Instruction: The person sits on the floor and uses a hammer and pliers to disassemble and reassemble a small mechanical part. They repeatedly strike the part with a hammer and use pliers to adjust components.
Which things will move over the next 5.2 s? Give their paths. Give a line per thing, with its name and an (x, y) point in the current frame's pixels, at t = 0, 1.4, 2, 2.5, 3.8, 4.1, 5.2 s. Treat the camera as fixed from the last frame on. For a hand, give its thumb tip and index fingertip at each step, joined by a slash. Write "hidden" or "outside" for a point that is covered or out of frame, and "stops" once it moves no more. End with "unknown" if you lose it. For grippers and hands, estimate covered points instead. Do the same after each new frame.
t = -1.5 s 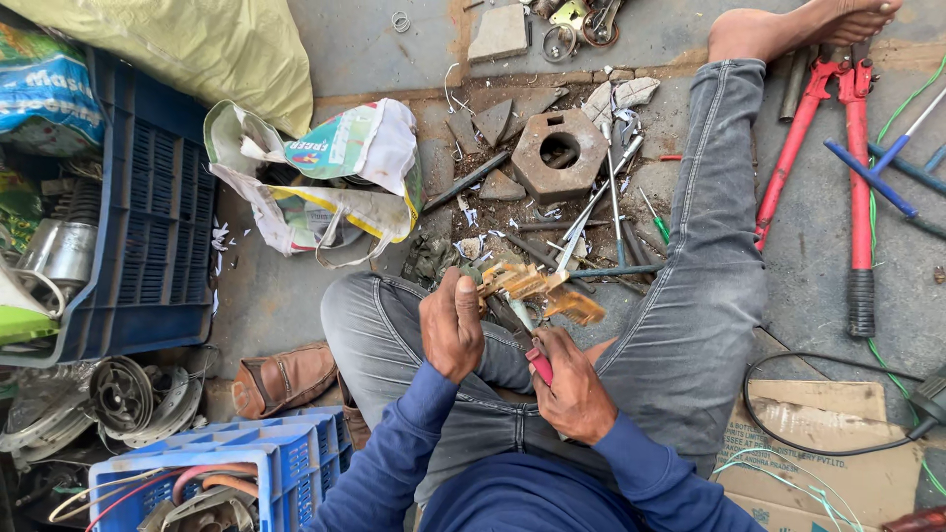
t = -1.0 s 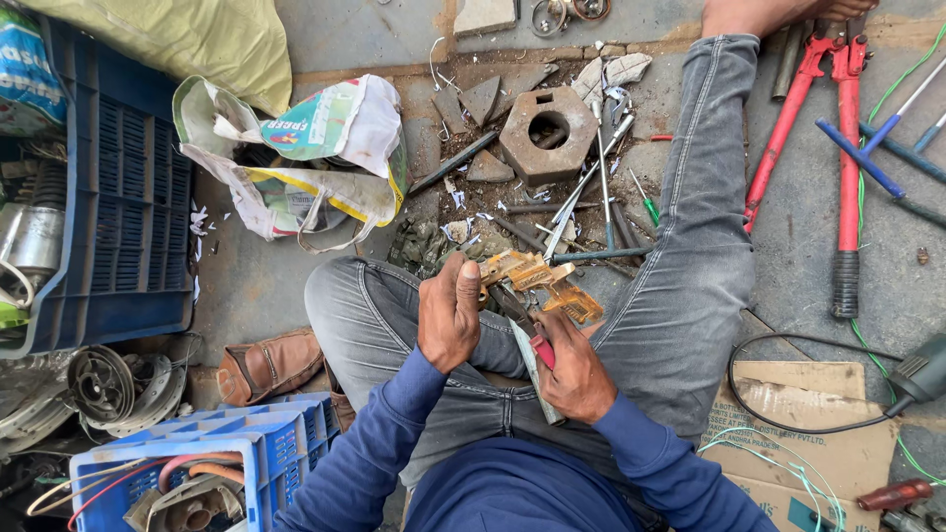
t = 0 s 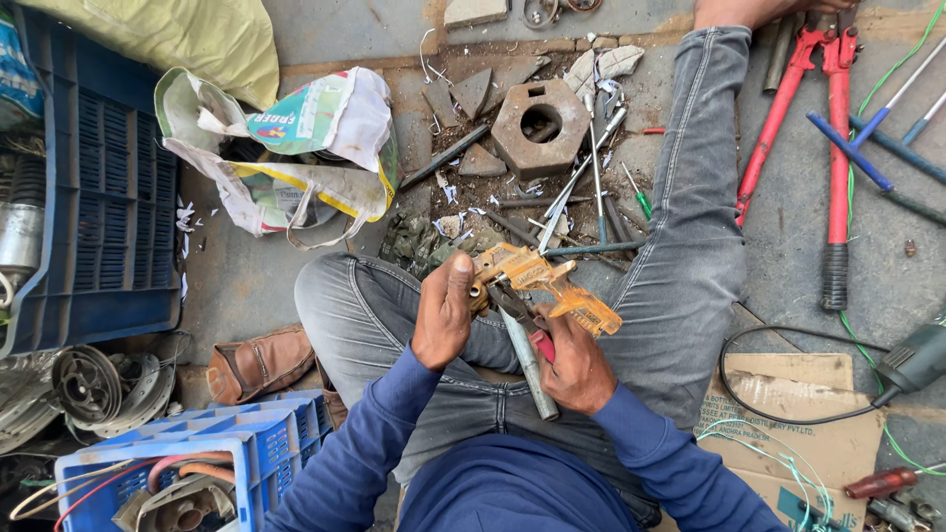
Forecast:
rusty orange mechanical part: (535, 276) (518, 270) (515, 277) (507, 283) (486, 292) (491, 290) (488, 258)
red and pink handled pliers: (532, 327) (524, 332) (519, 342) (522, 351) (586, 310) (570, 312) (576, 340)
left hand: (460, 258)/(480, 282) (459, 268)/(461, 275) (459, 275)/(460, 292) (445, 275)/(454, 295) (423, 300)/(430, 304) (420, 293)/(430, 301) (449, 278)/(482, 284)
right hand: (538, 338)/(538, 306) (519, 361)/(520, 324) (519, 375)/(523, 339) (521, 381)/(525, 350) (552, 350)/(557, 313) (552, 343)/(552, 302) (565, 378)/(553, 334)

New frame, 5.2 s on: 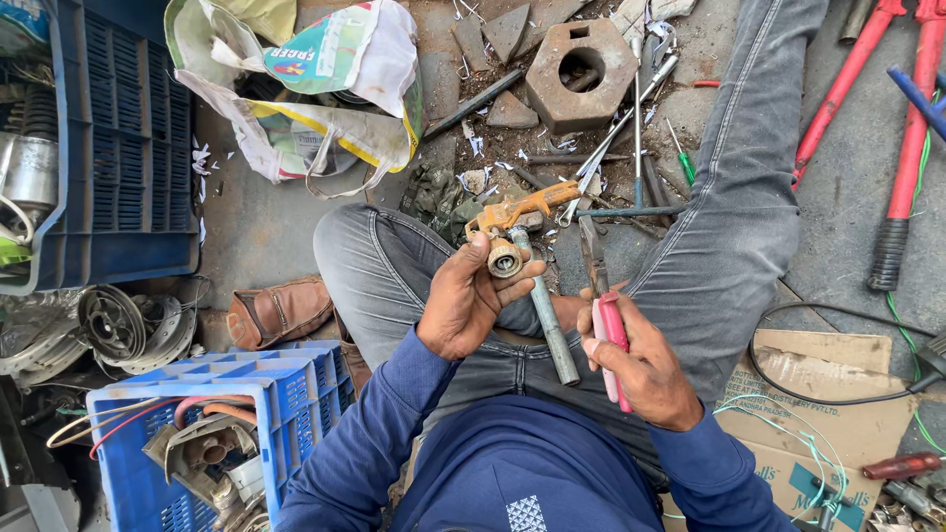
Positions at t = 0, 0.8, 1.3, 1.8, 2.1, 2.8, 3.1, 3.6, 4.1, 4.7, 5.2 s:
rusty orange mechanical part: (517, 217) (524, 191) (521, 198) (530, 229) (534, 252) (526, 235) (523, 235) (515, 235) (513, 229) (515, 125) (561, 79)
red and pink handled pliers: (606, 307) (605, 305) (608, 305) (613, 308) (609, 315) (611, 337) (614, 336) (605, 328) (589, 315) (592, 248) (588, 259)
left hand: (475, 236)/(509, 244) (498, 273)/(505, 219) (492, 286)/(510, 224) (506, 302)/(496, 272) (525, 295)/(491, 280) (524, 291)/(508, 231) (517, 286)/(504, 231) (511, 286)/(496, 231) (510, 284)/(490, 232) (514, 145)/(506, 120) (560, 89)/(556, 54)
right hand: (591, 347)/(582, 300) (596, 346)/(582, 299) (593, 345)/(581, 305) (600, 350)/(588, 302) (587, 354)/(583, 324) (605, 350)/(596, 294) (604, 342)/(590, 288) (605, 340)/(593, 278) (605, 341)/(590, 277) (577, 270)/(578, 248) (577, 270)/(580, 250)

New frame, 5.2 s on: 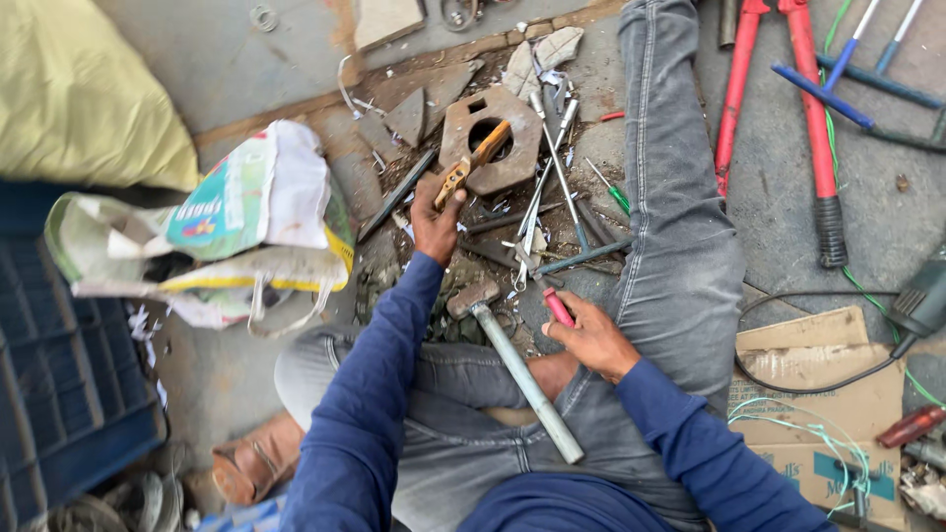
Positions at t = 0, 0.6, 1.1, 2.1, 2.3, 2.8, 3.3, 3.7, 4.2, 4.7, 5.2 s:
rusty orange mechanical part: (471, 164) (473, 158) (473, 158) (474, 159) (468, 159) (448, 175) (455, 168) (470, 157) stops
red and pink handled pliers: (556, 303) (572, 290) (574, 220) (596, 156) (582, 165) (590, 173) stops
dark steel punch rod: (506, 220) (506, 220) (506, 220) (506, 220) (506, 220) (506, 220) (506, 220) (506, 220) (506, 220) (506, 220) (486, 225)
left hand: (473, 174)/(460, 142) (461, 187)/(457, 153) (458, 190)/(453, 165) (456, 187)/(454, 163) (456, 183)/(453, 160) (432, 190)/(437, 158) (452, 185)/(445, 152) (464, 179)/(459, 148) (468, 176)/(462, 145) (469, 177)/(461, 143) (462, 182)/(459, 141)
right hand: (547, 330)/(544, 305) (551, 314)/(554, 293) (547, 240)/(577, 198) (570, 172)/(586, 118) (552, 185)/(574, 127) (605, 342)/(620, 293) (614, 284)/(626, 246) (629, 208)/(638, 179) (554, 260)/(555, 245) (569, 253)/(579, 241) (486, 214)/(468, 193)

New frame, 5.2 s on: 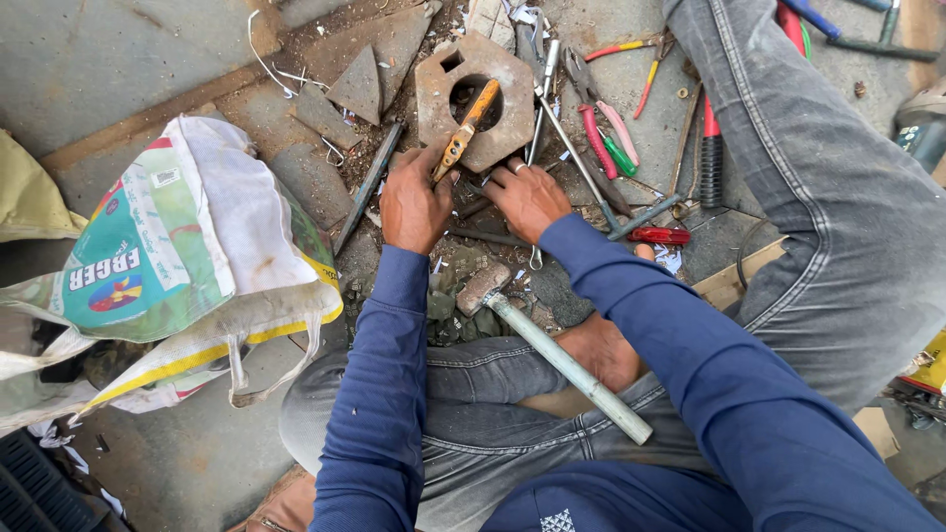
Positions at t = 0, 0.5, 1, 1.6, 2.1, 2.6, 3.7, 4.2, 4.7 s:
dark steel punch rod: (479, 204) (492, 207) (545, 81) (503, 84) (506, 82) (503, 83) (489, 81) (499, 77) (500, 78)
left hand: (463, 161)/(451, 112) (461, 163)/(451, 117) (470, 149)/(449, 120) (472, 137)/(452, 116) (471, 139)/(454, 112) (470, 135)/(452, 109) (462, 122)/(446, 93) (473, 109)/(451, 99) (476, 110)/(451, 104)
right hand: (492, 195)/(465, 172) (485, 206)/(472, 181) (533, 65)/outside (475, 54)/outside (475, 50)/outside (473, 47)/outside (456, 48)/outside (478, 48)/outside (483, 58)/outside

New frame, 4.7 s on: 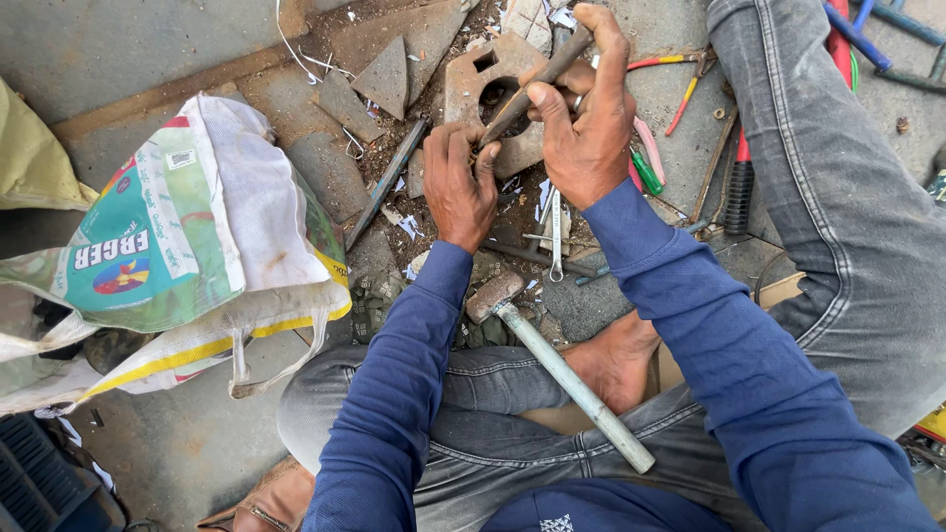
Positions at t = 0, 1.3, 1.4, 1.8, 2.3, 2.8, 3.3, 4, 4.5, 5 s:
rusty orange mechanical part: (494, 130) (506, 112) (507, 110) (507, 110) (505, 114) (503, 116) (504, 111) (499, 118) (500, 123) (502, 128)
red and pink handled pliers: (645, 148) (645, 148) (645, 148) (625, 124) (637, 113) outside outside (649, 142) stops
dark steel punch rod: (535, 84) (519, 74) (520, 76) (518, 77) (516, 77) (515, 78) (514, 79) (449, 58) (485, 73) (519, 85)
left hand: (508, 117)/(483, 109) (494, 109)/(484, 87) (494, 106)/(485, 85) (495, 100)/(486, 78) (493, 106)/(485, 85) (488, 108)/(484, 88) (481, 104)/(475, 88) (461, 94)/(472, 86) (484, 109)/(489, 96) (476, 106)/(493, 100)
right hand: (523, 66)/outside (563, 57)/outside (605, 55)/outside (596, 149)/(633, 85) (610, 110)/(649, 92) (686, 19)/outside outside (609, 157)/(662, 111) (460, 61)/outside (508, 58)/outside

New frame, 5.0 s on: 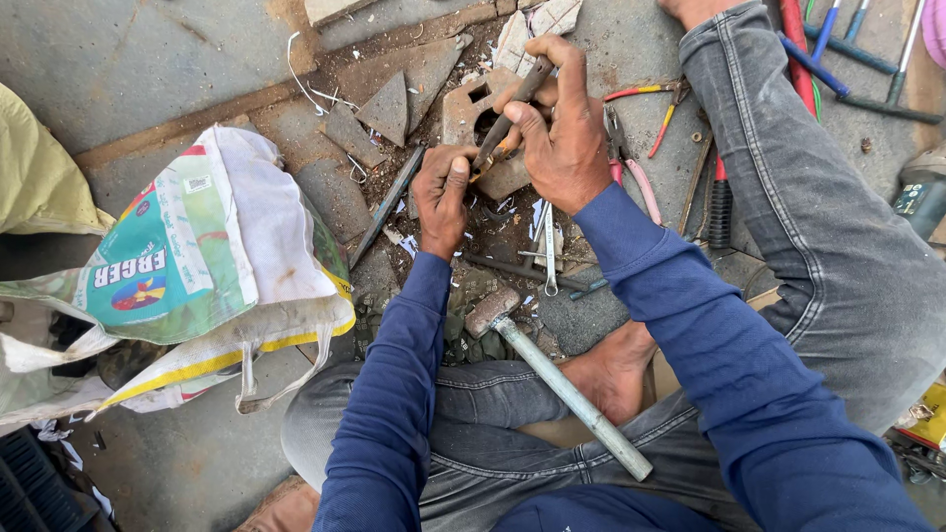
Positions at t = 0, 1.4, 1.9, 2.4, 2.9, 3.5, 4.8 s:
rusty orange mechanical part: (497, 151) (506, 143) (507, 143) (504, 143) (503, 143) (507, 147) (488, 195)
red and pink handled pliers: (625, 163) (625, 163) (625, 163) (629, 161) (789, 15) (721, 4) (643, 182)
dark steel punch rod: (511, 112) (493, 106) (491, 110) (492, 112) (496, 117) (489, 108) (434, 92)
left hand: (473, 131)/(487, 126) (481, 130)/(486, 121) (483, 130)/(486, 121) (479, 133)/(483, 122) (477, 138)/(480, 130) (481, 140)/(485, 130) (463, 123)/(472, 147)
right hand: (500, 89)/(523, 23) (542, 64)/outside (590, 176)/(639, 140) (600, 148)/(630, 141) (706, 55)/outside (661, 58)/outside (502, 211)/(491, 167)

